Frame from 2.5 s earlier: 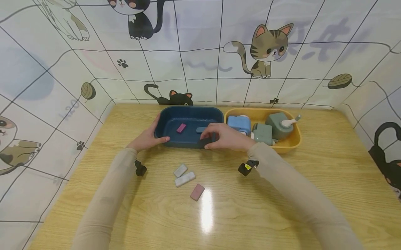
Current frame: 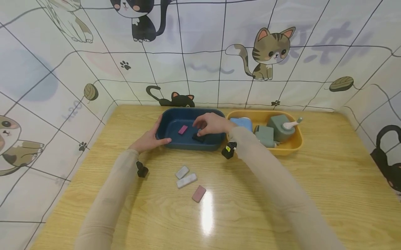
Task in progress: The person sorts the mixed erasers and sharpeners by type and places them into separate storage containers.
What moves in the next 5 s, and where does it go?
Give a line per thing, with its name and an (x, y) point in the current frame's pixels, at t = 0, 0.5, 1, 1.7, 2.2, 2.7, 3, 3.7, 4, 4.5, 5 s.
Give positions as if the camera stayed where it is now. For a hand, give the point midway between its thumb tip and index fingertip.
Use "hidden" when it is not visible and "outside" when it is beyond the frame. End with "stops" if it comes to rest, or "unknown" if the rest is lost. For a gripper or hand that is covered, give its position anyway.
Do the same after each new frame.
right hand: (198, 131) (199, 133) (204, 135) (204, 147) (203, 156) (203, 162) (203, 166) (203, 174) (203, 177) (201, 185) (198, 191)

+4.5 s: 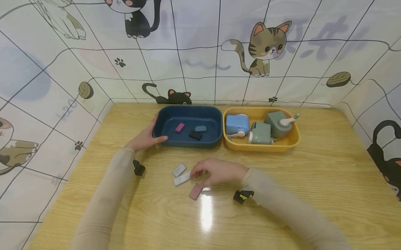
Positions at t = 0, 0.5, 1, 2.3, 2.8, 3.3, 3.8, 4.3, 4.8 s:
dusty pink eraser: (196, 191) (196, 191) (196, 191) (196, 189) (198, 185) (199, 181) (201, 175) (200, 166) (196, 156)
right hand: (198, 183) (195, 189) (196, 193) (196, 193) (198, 189) (198, 185) (201, 178) (200, 170) (196, 158)

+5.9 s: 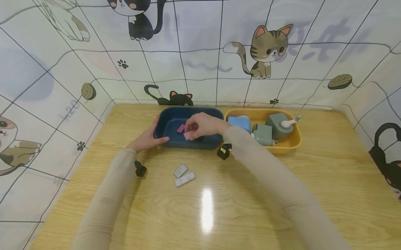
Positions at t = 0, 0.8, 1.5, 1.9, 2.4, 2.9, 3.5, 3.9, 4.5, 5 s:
right hand: (190, 136) (187, 128) (185, 136) (186, 143) (188, 155) (190, 165) (189, 178) stops

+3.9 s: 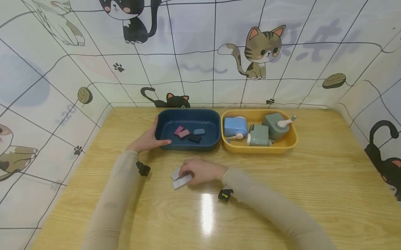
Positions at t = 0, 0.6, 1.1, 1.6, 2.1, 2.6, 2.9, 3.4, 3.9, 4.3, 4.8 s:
long white eraser: (183, 181) (182, 181) (183, 181) (186, 180) (188, 177) (191, 171) (195, 168) (197, 167) (197, 166) (196, 163) (195, 160)
right hand: (186, 182) (186, 182) (186, 182) (189, 181) (191, 178) (193, 172) (198, 169) (199, 168) (199, 168) (199, 164) (198, 161)

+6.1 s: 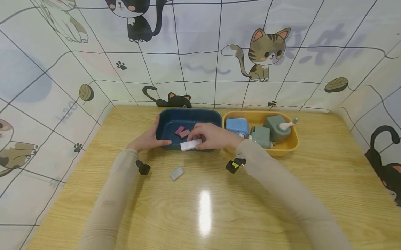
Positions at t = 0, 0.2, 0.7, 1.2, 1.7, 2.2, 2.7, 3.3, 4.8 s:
long white eraser: (191, 144) (191, 141) (191, 136) (186, 134) (186, 143) stops
right hand: (194, 145) (194, 142) (193, 137) (188, 134) (188, 135) (190, 138) (190, 139) (188, 142) (187, 159)

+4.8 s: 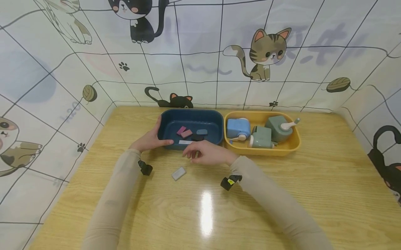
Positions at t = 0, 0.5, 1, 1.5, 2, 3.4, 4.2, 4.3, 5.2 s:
short white eraser: (179, 174) (179, 174) (179, 174) (179, 173) (179, 173) (186, 172) (189, 162) (189, 161) (193, 151)
right hand: (189, 159) (187, 165) (184, 168) (180, 172) (180, 175) (186, 174) (189, 164) (190, 163) (194, 154)

